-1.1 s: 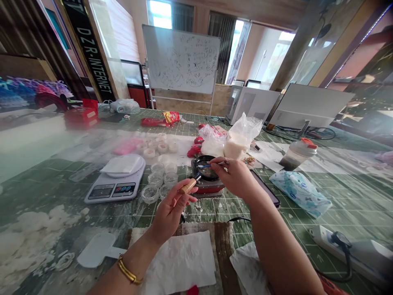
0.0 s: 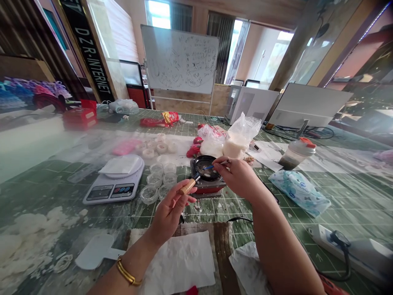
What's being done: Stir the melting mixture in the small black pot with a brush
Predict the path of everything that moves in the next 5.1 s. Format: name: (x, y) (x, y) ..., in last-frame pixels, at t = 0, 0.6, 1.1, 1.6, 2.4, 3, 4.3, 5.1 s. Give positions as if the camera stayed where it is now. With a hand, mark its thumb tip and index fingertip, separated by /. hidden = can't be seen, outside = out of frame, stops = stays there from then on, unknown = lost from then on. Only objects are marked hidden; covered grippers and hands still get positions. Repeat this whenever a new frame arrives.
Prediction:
small black pot with wooden handle: (207, 168) (208, 168) (207, 167) (207, 167) (207, 164) (207, 164) (209, 164) (165, 153)
thin blue brush: (217, 166) (225, 158) (227, 157) (224, 160) (255, 124) (232, 161) (260, 168) (218, 205)
left hand: (185, 196)/(188, 181) (184, 194)/(188, 180) (184, 194)/(186, 180) (186, 196)/(189, 181) (185, 193)/(189, 181) (184, 177)/(195, 186) (194, 180)/(195, 190) (151, 177)/(151, 188)
right hand: (221, 165)/(216, 168) (229, 149)/(227, 155) (231, 146)/(233, 153) (231, 147)/(230, 151) (260, 110)/(252, 124) (242, 157)/(232, 161) (256, 165)/(250, 168) (226, 222)/(214, 213)

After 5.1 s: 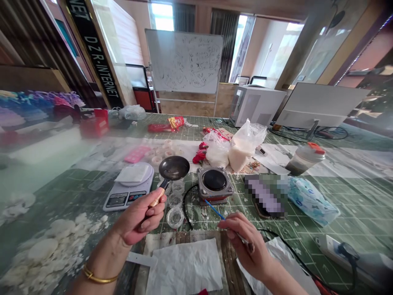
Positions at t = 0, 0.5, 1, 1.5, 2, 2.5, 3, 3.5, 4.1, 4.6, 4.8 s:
small black pot with wooden handle: (174, 168) (160, 168) (165, 170) (167, 169) (168, 166) (172, 164) (181, 169) stops
thin blue brush: (223, 219) (215, 227) (215, 227) (215, 227) (215, 229) (215, 230) (219, 226) (220, 230) (245, 215) stops
left hand: (163, 191)/(163, 202) (152, 187)/(152, 197) (159, 187)/(159, 196) (162, 185)/(161, 195) (166, 181)/(161, 192) (168, 186)/(161, 195) (170, 195)/(165, 199) (170, 197)/(165, 200) (168, 198)/(161, 203) stops
right hand: (231, 235)/(220, 227) (224, 242)/(212, 236) (224, 243)/(212, 237) (224, 242)/(213, 238) (224, 244)/(213, 239) (224, 244)/(213, 240) (227, 244)/(215, 239) (226, 266)/(214, 245) (237, 233)/(238, 221) (237, 234)/(240, 215) (236, 232)/(240, 216)

